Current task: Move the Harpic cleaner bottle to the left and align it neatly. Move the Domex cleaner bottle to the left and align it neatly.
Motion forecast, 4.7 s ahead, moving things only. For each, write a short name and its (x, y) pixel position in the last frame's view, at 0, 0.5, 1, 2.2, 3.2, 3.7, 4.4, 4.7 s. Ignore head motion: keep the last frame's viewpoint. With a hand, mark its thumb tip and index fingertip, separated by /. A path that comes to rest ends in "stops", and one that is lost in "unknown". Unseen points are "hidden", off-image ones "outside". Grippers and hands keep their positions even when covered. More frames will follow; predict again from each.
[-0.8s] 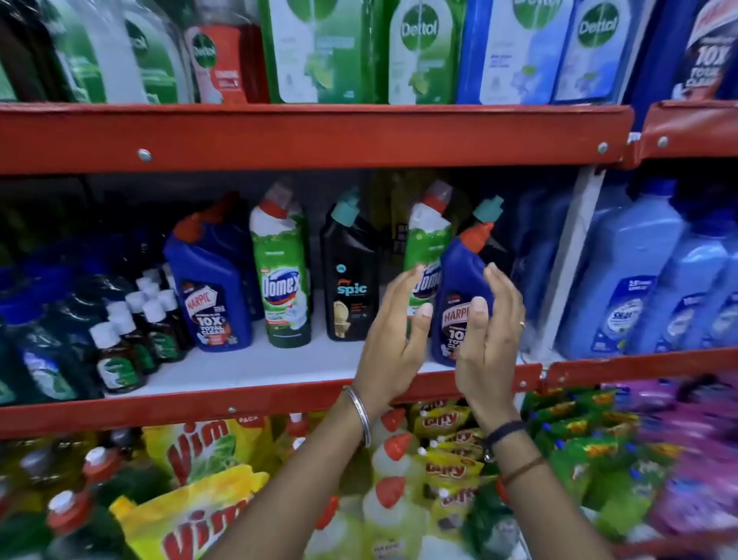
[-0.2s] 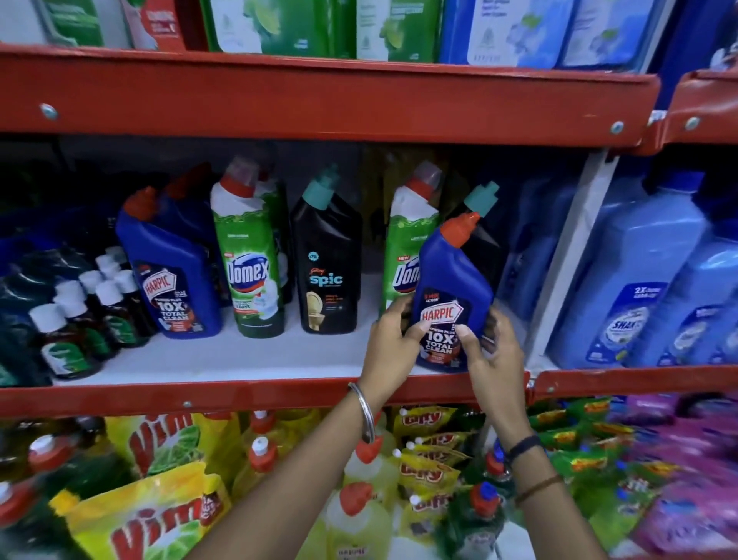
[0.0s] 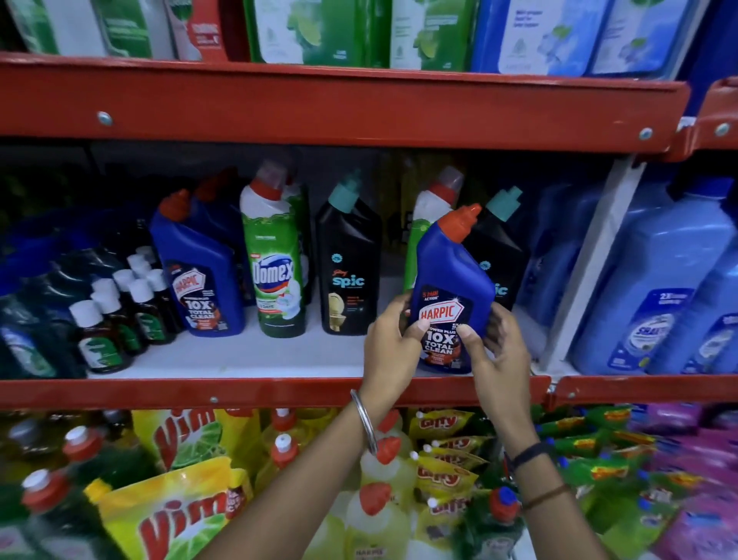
blue Harpic cleaner bottle: (452, 296) (269, 280) (180, 290) (174, 294) stops
green and white Domex bottle: (423, 245) (423, 245) (423, 245) (431, 255) (389, 262) (282, 268) (267, 274) (262, 277)
left hand: (423, 321)/(420, 293) (248, 313)/(242, 280) (157, 318)/(153, 286) (405, 288)/(401, 262) (361, 302)/(357, 276) (259, 308)/(254, 277) (250, 328)/(229, 277) (309, 317)/(302, 274)
right hand: (462, 323)/(477, 299) (285, 312)/(303, 285) (192, 316)/(220, 290) (429, 299)/(443, 269) (394, 300)/(401, 278) (293, 304)/(305, 282) (281, 314)/(293, 290) (357, 322)/(362, 301)

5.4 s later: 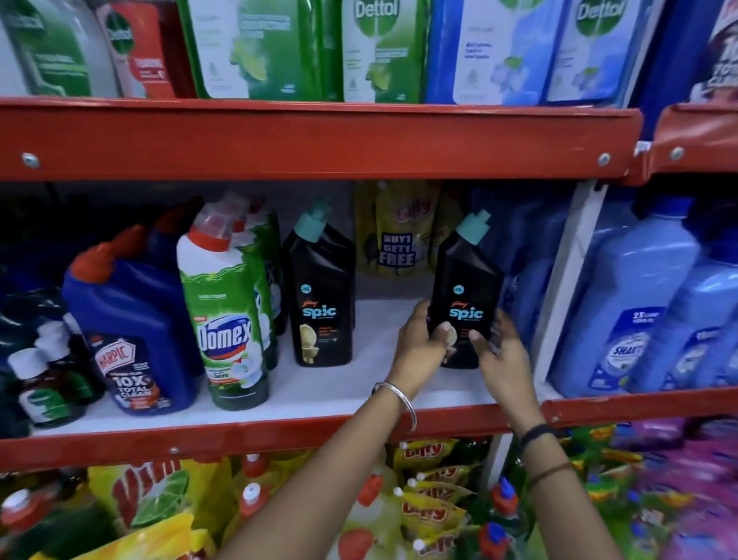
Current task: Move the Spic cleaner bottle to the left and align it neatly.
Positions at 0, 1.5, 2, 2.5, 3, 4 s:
green and white Domex bottle: (225, 314) (225, 314) (225, 314) (223, 314) (223, 317) (197, 321)
black Spic cleaner bottle: (465, 294) (316, 319) stops
left hand: (447, 323)/(440, 302) (290, 371)/(266, 319) (279, 378)/(267, 331) (165, 360)/(191, 324) (160, 362)/(188, 326) (23, 373)/(66, 328)
right hand: (472, 332)/(485, 305) (349, 346)/(334, 330) (340, 356)/(345, 333) (196, 378)/(247, 326) (218, 365)/(248, 332) (97, 377)/(176, 338)

